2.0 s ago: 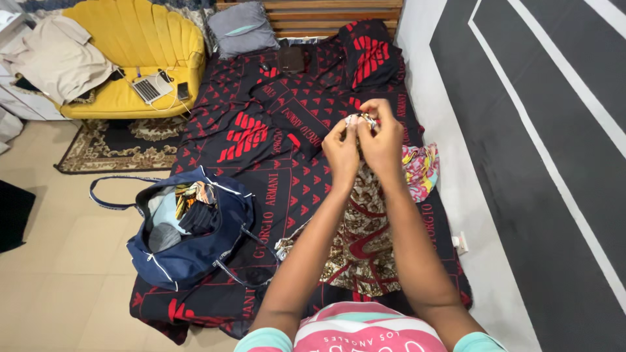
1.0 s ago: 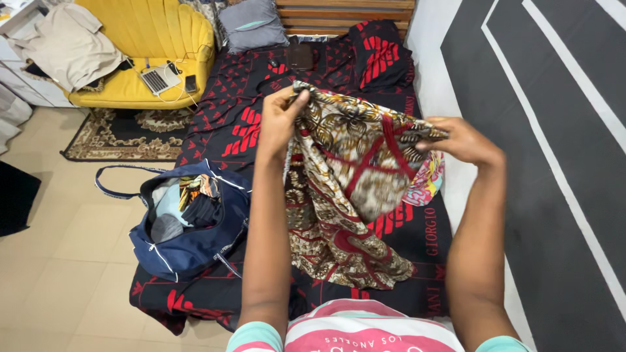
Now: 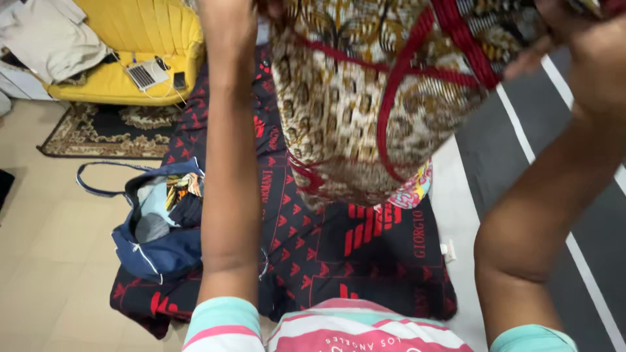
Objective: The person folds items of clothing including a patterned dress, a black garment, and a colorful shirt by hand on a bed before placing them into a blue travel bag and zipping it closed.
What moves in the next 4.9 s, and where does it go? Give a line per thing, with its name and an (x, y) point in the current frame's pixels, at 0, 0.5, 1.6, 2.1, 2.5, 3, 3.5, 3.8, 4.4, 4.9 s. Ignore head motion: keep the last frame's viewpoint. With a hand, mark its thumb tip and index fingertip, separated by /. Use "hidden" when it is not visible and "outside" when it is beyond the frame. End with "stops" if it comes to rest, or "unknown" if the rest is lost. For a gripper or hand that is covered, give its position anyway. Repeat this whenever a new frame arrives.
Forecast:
brown and red patterned dress: (367, 108) (344, 141) (337, 259) (328, 259) (330, 242) (324, 234) (324, 242) stops
left hand: outside/(250, 1) outside/(274, 3) (303, 298)/(294, 302) (300, 304)/(300, 311) (301, 220)/(300, 224) (302, 209)/(291, 201) (303, 232)/(295, 232) (305, 229)/(297, 232) (306, 233)/(296, 231) (300, 222)/(300, 223)
right hand: (552, 20)/(538, 27) (445, 12)/(445, 2) (410, 299)/(404, 294) (377, 288)/(376, 289) (359, 219)/(362, 223) (347, 199)/(354, 193) (343, 228)/(354, 225) (340, 224)/(341, 221) (336, 228)/(340, 232) (345, 221)/(346, 224)

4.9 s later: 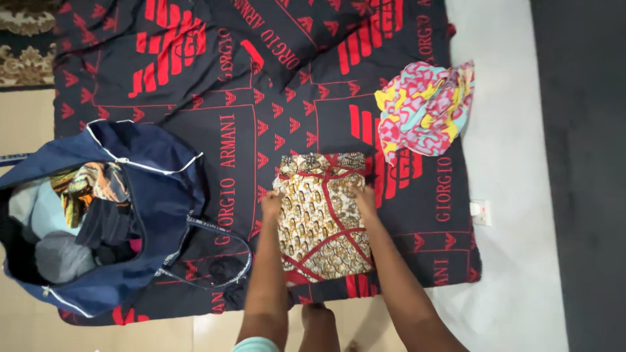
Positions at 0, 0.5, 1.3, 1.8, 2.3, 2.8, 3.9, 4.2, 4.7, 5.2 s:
brown and red patterned dress: (323, 217) (329, 180) (318, 203) (314, 210) (301, 275) (120, 275) (100, 231) stops
black garment: (230, 279) (230, 279) (230, 279) (230, 279) (230, 279) (230, 279) (230, 279) (261, 321) (303, 301) (349, 300)
left hand: (282, 188)/(281, 190) (280, 227)/(267, 220) (297, 215)/(284, 195) (304, 232)/(300, 214) (270, 308)/(294, 290) (93, 314)/(95, 289) (135, 281)/(107, 270) outside/(171, 346) outside outside/(303, 313)
right hand: (349, 182)/(349, 186) (382, 207)/(387, 199) (346, 197)/(364, 184) (341, 211)/(345, 207) (322, 295)/(315, 274) (155, 302)/(142, 276) (223, 253)/(239, 250) outside/(273, 327) (326, 322)/(341, 280) outside

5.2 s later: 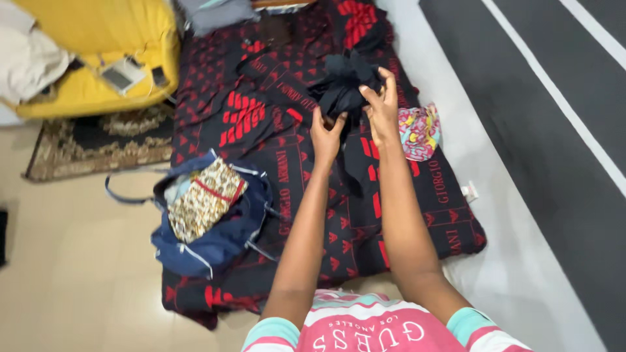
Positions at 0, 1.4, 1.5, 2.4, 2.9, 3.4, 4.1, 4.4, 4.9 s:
black garment: (345, 86) (361, 128) (365, 133) (416, 118) (410, 127) (403, 112) (376, 101) (363, 114) (379, 132)
left hand: (346, 115)/(333, 113) (340, 90)/(329, 77) (332, 110)/(320, 96) (353, 107)/(359, 97) (403, 73)/(404, 63) (387, 129)/(374, 83) (356, 90)/(351, 85) (355, 96)/(360, 92) (334, 109)/(343, 108)
right hand: (363, 90)/(376, 68) (390, 117)/(388, 130) (402, 114)/(405, 121) (508, 83)/(503, 83) (406, 98)/(402, 103) (416, 87)/(411, 86) (404, 112)/(412, 96) (425, 106)/(429, 83) (402, 99)/(390, 103)

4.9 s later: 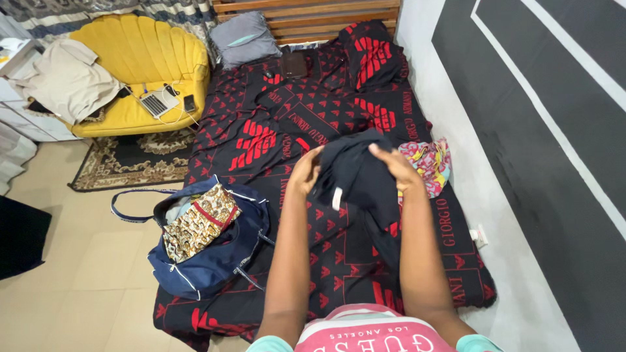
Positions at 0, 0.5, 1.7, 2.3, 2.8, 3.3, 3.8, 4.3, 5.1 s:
brown and red patterned dress: (201, 223) (201, 223) (201, 223) (201, 223) (209, 213) (216, 230) (220, 219) (236, 227) (188, 244)
black garment: (357, 176) (382, 123) (258, 192) (215, 246) (217, 232) stops
blue travel bag: (208, 239) (208, 239) (199, 232) (212, 229) (213, 228) (219, 235) (233, 241) (233, 241) (193, 249)
left hand: (314, 149)/(325, 148) (370, 148)/(342, 126) (250, 226)/(242, 228) (225, 257)/(227, 258) (236, 212)/(232, 191) (247, 217)/(245, 202) (163, 244)/(176, 238) (170, 240)/(172, 237) (229, 208)/(225, 195)
right hand: (373, 147)/(366, 148) (389, 125)/(375, 118) (271, 189)/(277, 183) (226, 252)/(224, 253) (242, 214)/(248, 203) (243, 207)/(249, 210) (180, 231)/(174, 219) (197, 257)/(192, 246) (388, 203)/(387, 205)

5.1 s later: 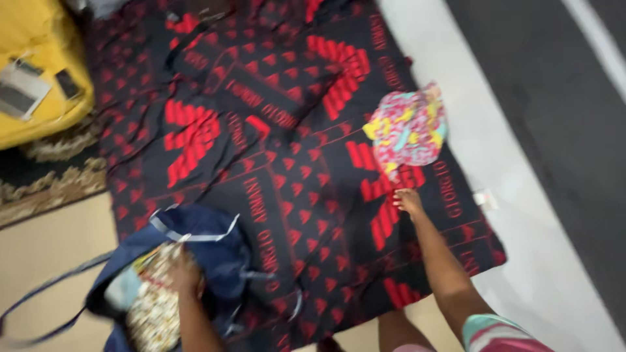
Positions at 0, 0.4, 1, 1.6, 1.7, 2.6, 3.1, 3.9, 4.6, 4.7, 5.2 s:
pink, yellow and blue shirt: (408, 129) (395, 132) (391, 134) (360, 161) (359, 170) (378, 202) (374, 197) (394, 194) (358, 214) (353, 203) (371, 212)
left hand: (195, 255)/(181, 239) (341, 259)/(328, 245) (339, 228)/(333, 217) (411, 162)/(362, 129) (400, 176)/(352, 145) (410, 238)/(398, 217) (363, 225)/(356, 210) (352, 201)/(336, 190) (395, 238)/(404, 217) (399, 237)/(407, 216) (357, 229)/(369, 212)
right hand: (393, 184)/(390, 185) (403, 135)/(401, 131) (402, 117)/(403, 118) (419, 126)/(421, 135) (431, 145)/(433, 150) outside (498, 229)/(498, 203) (580, 205)/(585, 195) (484, 230)/(470, 208) (463, 175)/(452, 170) (515, 147)/(468, 151)

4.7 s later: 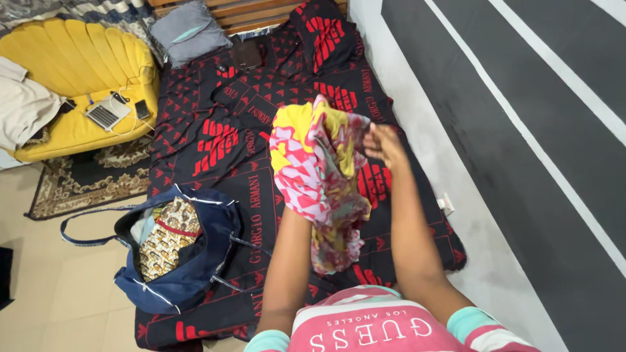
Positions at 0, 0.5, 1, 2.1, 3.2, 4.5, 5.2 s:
pink, yellow and blue shirt: (321, 176) (334, 186) (346, 200) (331, 192) (339, 207) (335, 207) (330, 214)
left hand: (309, 146)/(319, 136) (291, 147)/(301, 140) (290, 171)/(283, 167) (284, 130)/(292, 126) (253, 159)/(248, 159) (238, 147)/(241, 142) (228, 155)/(224, 155)
right hand: (372, 129)/(369, 128) (397, 105)/(371, 109) (383, 125)/(381, 120) (340, 160)/(336, 151) (417, 128)/(418, 131) (427, 100)/(421, 97) (423, 97)/(429, 93)

